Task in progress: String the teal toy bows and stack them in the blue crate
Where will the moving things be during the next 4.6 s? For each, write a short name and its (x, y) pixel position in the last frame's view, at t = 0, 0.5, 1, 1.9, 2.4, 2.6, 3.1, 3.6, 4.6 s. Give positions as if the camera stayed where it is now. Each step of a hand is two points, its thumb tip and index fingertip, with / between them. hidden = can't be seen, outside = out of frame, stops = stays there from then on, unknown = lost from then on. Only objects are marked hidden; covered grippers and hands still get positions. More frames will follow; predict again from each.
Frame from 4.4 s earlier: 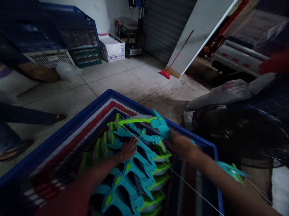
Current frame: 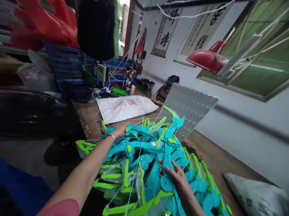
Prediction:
teal and green toy bow: (128, 130) (123, 111) hidden hidden hidden hidden hidden hidden hidden
teal and green toy bow: (170, 142) (169, 153) (155, 169) hidden hidden hidden hidden hidden hidden
left hand: (128, 132)/(128, 125) (120, 109)/(125, 103) unknown
right hand: (165, 165)/(163, 161) (164, 166)/(164, 166) (144, 172)/(153, 156) unknown

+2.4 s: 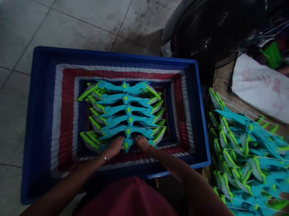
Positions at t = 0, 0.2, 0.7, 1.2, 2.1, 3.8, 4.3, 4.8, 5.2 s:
teal and green toy bow: (127, 145) (126, 145) (126, 148) (126, 148) (132, 150) (127, 147) (125, 146) (124, 148) (124, 149)

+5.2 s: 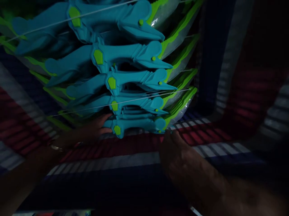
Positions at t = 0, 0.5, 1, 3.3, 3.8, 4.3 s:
right hand: (161, 160)/(162, 144) (150, 153)/(142, 153) (136, 133)/(131, 118) unknown

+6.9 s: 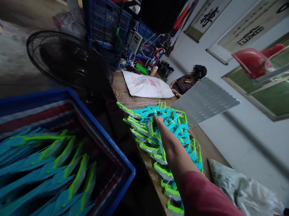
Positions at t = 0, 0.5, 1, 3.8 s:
teal and green toy bow: (155, 112) (174, 112) (113, 112) hidden
right hand: (155, 115)/(157, 115) (171, 108)/(169, 112) (116, 137)/(124, 127) (7, 189)/(6, 187)

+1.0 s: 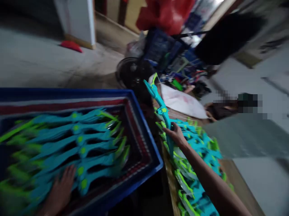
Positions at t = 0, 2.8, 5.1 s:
left hand: (70, 189)/(79, 171) (85, 158)/(85, 148) unknown
right hand: (163, 129)/(167, 125) (98, 133)/(97, 132) (170, 116)/(170, 115)

